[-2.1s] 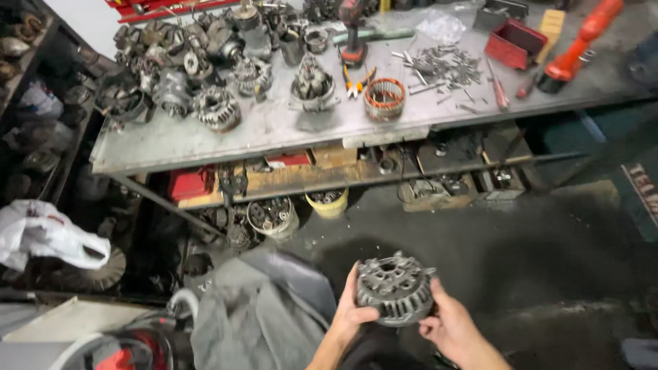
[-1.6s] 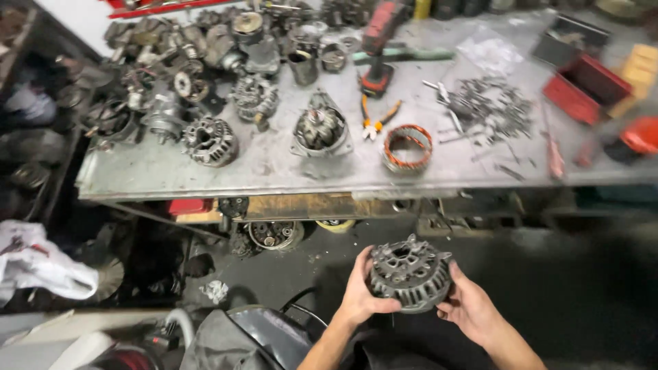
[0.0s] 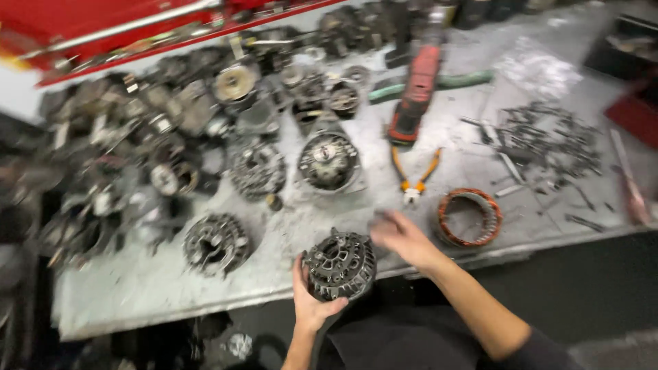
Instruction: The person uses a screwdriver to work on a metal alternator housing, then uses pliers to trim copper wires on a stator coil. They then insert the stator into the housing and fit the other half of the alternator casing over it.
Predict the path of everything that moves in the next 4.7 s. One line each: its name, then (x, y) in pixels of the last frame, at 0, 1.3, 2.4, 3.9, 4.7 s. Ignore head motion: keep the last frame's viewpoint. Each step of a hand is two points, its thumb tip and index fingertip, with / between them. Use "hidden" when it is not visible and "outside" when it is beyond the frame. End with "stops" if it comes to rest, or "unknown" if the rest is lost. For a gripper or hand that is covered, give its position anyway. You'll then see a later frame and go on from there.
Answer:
dark slotted alternator rear housing: (339, 266) (395, 223) (392, 226) (391, 226) (391, 221)
small black-handled screwdriver: hidden (576, 264) (445, 258) (438, 270) (408, 267)
left hand: (345, 300)/(302, 252) (403, 266)/(358, 212) (400, 267)/(360, 214) (400, 264)/(360, 212) (403, 256)/(358, 215)
right hand: (377, 237)/(376, 214) (565, 283)/(566, 276) (446, 263)/(444, 256) (444, 267)/(442, 272) (405, 275)/(405, 257)

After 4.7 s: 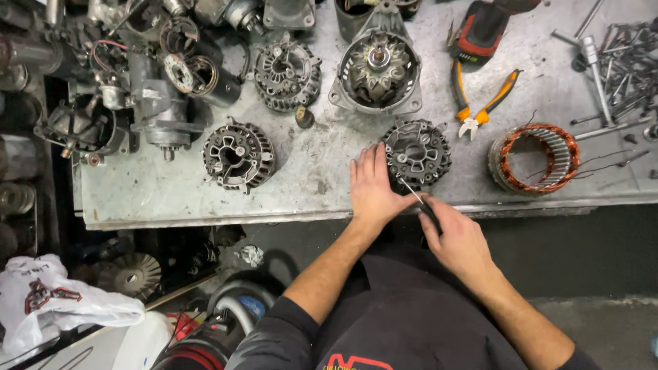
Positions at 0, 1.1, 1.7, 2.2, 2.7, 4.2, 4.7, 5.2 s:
small black-handled screwdriver: (426, 209) (421, 202) (422, 202) (419, 203) (429, 202) (418, 196) (409, 192) (413, 188)
left hand: (421, 195)/(378, 143) (415, 198)/(381, 144) (404, 198)/(381, 144) (405, 198)/(382, 144) (406, 196)/(382, 143) (405, 189)/(378, 143) stops
right hand: (421, 217)/(425, 197) (417, 212)/(424, 195) (420, 204)/(426, 198) (412, 210)/(428, 208) (421, 208)/(439, 198) (421, 188)/(419, 192) (409, 204)/(409, 195) (409, 193)/(418, 185)

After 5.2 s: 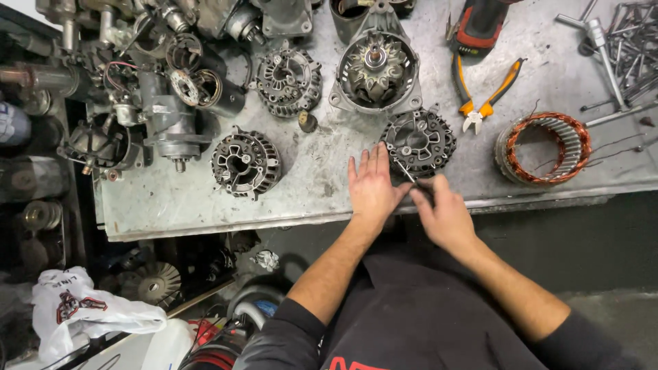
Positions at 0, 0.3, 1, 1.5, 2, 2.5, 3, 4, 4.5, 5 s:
copper-wound stator ring: (543, 149) (543, 149) (590, 135) (581, 130) (582, 131) (579, 133) (568, 136) (545, 148) stops
orange-handled cutting pliers: (478, 103) (478, 103) (478, 103) (478, 103) (478, 103) (479, 97) (474, 104) (591, 71) (591, 76) (576, 85)
small black-handled screwdriver: (417, 186) (426, 222) (626, 143) (621, 141) stops
left hand: (410, 185)/(379, 142) (408, 185)/(380, 143) (553, 147)/(539, 123) (538, 130)/(536, 117) (538, 129)/(530, 119) (540, 140)/(526, 124) (623, 212)/(617, 204) (544, 204)/(542, 207) (539, 206)/(542, 207) (538, 205)/(538, 207)
right hand: (414, 192)/(422, 183) (430, 226)/(436, 215) (626, 149)/(644, 132) outside (623, 80)/(614, 53) (525, 81)/(513, 80) (487, 94)/(474, 93) (631, 72)/(608, 53) (631, 72)/(603, 59) (607, 93)/(597, 74)

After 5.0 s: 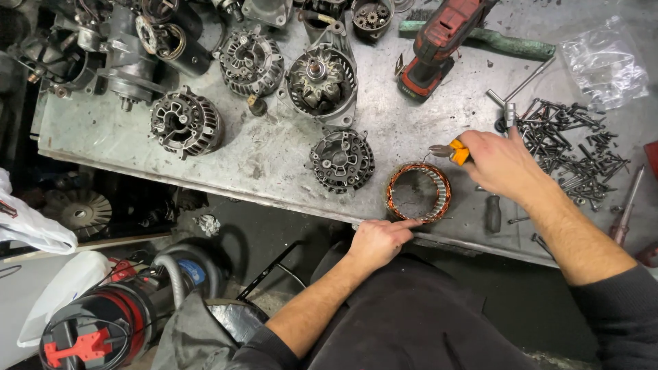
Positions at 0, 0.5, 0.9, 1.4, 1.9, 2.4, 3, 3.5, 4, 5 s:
copper-wound stator ring: (418, 193) (417, 193) (412, 192) (410, 196) (411, 197) (410, 194) (409, 196) (410, 193) (404, 190) (409, 189)
orange-handled cutting pliers: (459, 151) (463, 150) (459, 162) (439, 168) (438, 170) (441, 182) (430, 184) (426, 182) (442, 184) (436, 188)
left hand: (402, 239)/(402, 241) (400, 239)/(401, 241) (388, 192)/(384, 184) (406, 168)/(408, 159) (405, 169)/(407, 159) (395, 194)/(397, 181) (399, 189)/(401, 181) (399, 187)/(402, 177) (398, 205)/(393, 188) (407, 204)/(405, 194)
right hand: (472, 165)/(469, 147) (468, 157)/(468, 143) (462, 175)/(462, 157) (451, 182)/(443, 151) (447, 182)/(445, 159) (447, 191)/(440, 166) (446, 194)/(430, 165) (443, 190)/(433, 166) (445, 192)/(441, 173) (447, 192)/(434, 169)

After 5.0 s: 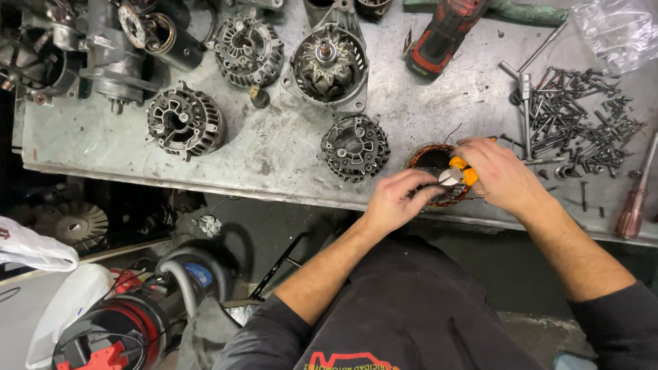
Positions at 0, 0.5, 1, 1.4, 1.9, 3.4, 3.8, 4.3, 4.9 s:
copper-wound stator ring: (438, 175) (437, 175) (439, 177) (449, 170) (458, 166) (449, 166) (447, 167) (448, 166) (454, 175)
orange-handled cutting pliers: (464, 171) (464, 171) (464, 182) (543, 184) (512, 220) (516, 218) (512, 215) (508, 214) (504, 173)
left hand: (436, 190)/(433, 180) (438, 192)/(432, 182) (435, 194)/(432, 184) (466, 210)/(466, 191) (478, 202)/(483, 187) (486, 197)/(490, 184) (481, 198)/(486, 186) (482, 199)/(491, 185) (424, 206)/(422, 191)
right hand: (474, 173)/(460, 151) (473, 175)/(457, 153) (459, 186)/(462, 167) (540, 197)/(550, 172) (516, 238)/(527, 209) (523, 235)/(534, 204) (514, 234)/(525, 205) (507, 223)/(522, 212) (498, 190)/(520, 177)

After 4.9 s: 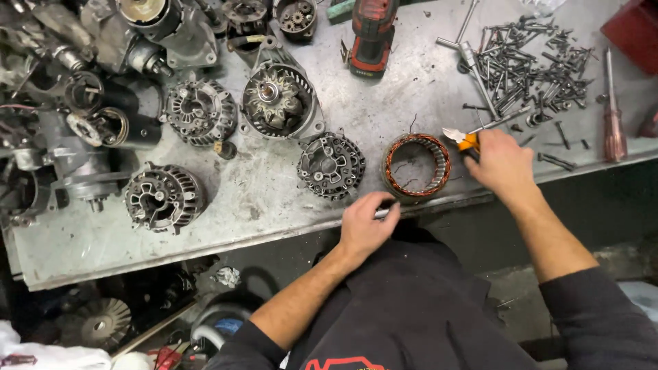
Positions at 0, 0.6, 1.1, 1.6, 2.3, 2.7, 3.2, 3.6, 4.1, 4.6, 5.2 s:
dark slotted alternator rear housing: (330, 165) (330, 165) (330, 165) (330, 165) (322, 160) (354, 183) (349, 183) (343, 191) (319, 140) stops
copper-wound stator ring: (416, 166) (420, 168) (499, 184) (434, 237) (417, 262) (455, 272) (469, 253) (442, 202) (400, 175) (287, 143) (347, 187)
orange-handled cutting pliers: (469, 143) (455, 139) stops
left hand: (400, 205)/(393, 191) (404, 187)/(373, 166) (447, 209)/(426, 189) (421, 280)/(403, 185) (312, 203)/(309, 161) (316, 184)/(334, 181) (309, 158)/(333, 169) (319, 178)/(308, 187) (319, 182)/(307, 119) (283, 216)/(326, 123) (299, 220)/(326, 134)
right hand: (468, 161)/(484, 142) (463, 166)/(460, 156) (549, 176)/(470, 156) (496, 225)/(431, 192) (476, 265)/(442, 219) (530, 277)/(488, 225) (546, 261)/(518, 207) (517, 203)/(499, 155) (448, 168)/(467, 110) (299, 195)/(320, 78) (395, 211)/(414, 145)

